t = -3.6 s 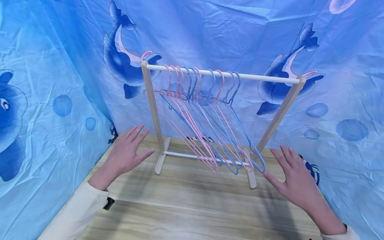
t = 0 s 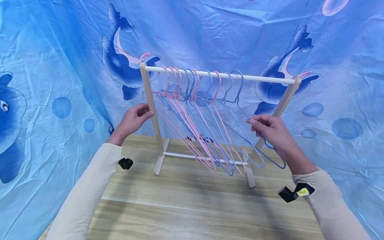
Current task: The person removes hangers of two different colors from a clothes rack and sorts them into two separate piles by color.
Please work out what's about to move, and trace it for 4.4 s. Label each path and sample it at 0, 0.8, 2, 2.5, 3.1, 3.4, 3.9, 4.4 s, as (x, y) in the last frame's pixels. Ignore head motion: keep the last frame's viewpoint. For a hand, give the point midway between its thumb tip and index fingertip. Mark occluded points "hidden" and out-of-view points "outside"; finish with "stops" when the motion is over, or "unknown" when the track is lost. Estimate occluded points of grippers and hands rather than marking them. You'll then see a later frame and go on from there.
blue wire hanger: (238, 105) (263, 105) (290, 161) (288, 173) (286, 186) (284, 189) (278, 191) (277, 194)
right hand: (248, 121) (275, 126) (304, 182) (301, 194) (303, 206) (303, 208) (297, 206) (296, 209)

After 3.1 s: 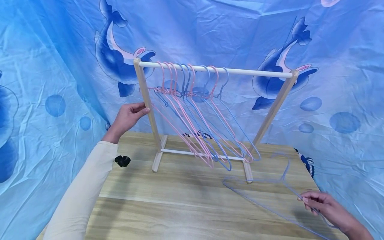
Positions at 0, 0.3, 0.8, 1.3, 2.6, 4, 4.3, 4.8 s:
blue wire hanger: (283, 182) (281, 185) (275, 186) (274, 190) (271, 191) stops
right hand: (301, 201) (300, 203) (294, 201) (293, 203) (297, 191) (248, 121) (236, 121) (232, 123)

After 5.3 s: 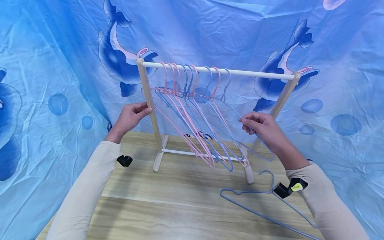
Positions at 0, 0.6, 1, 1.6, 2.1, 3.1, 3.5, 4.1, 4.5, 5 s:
blue wire hanger: (223, 101) (232, 94) (242, 95) (263, 109) (270, 127) (284, 159) (283, 170) (278, 178) (276, 182) (275, 184)
right hand: (238, 121) (246, 115) (257, 117) (279, 132) (289, 150) (306, 180) (303, 188) (302, 199) (297, 201) (295, 202)

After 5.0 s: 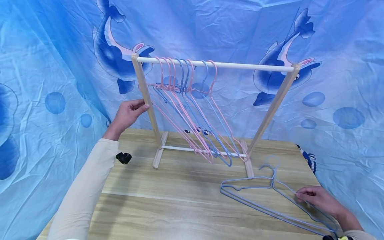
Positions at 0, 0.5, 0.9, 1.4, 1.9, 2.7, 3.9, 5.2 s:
pink wire hanger: (211, 95) (211, 95) (211, 95) (211, 95) (211, 95) (211, 95) (211, 95) (237, 95)
right hand: (296, 197) (293, 200) (293, 197) (293, 179) (278, 147) (232, 111) (219, 116) (247, 115)

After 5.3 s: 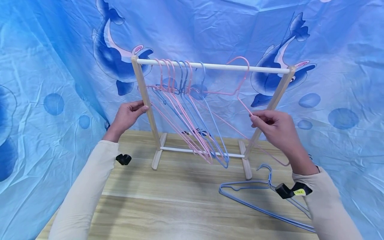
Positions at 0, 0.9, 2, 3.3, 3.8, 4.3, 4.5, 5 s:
pink wire hanger: (238, 97) (261, 119) (248, 156) (188, 173) (178, 174) (174, 175) (173, 176) (170, 179)
right hand: (249, 117) (274, 140) (262, 176) (201, 187) (189, 187) (184, 189) (183, 188) (180, 190)

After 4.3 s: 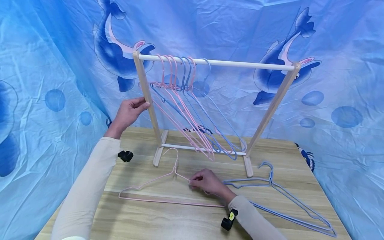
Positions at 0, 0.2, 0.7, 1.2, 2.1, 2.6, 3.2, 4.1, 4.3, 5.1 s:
right hand: (186, 186) (185, 186) (182, 187) (181, 186) (214, 183) (243, 166) (245, 124) (217, 114) (218, 114) (223, 110)

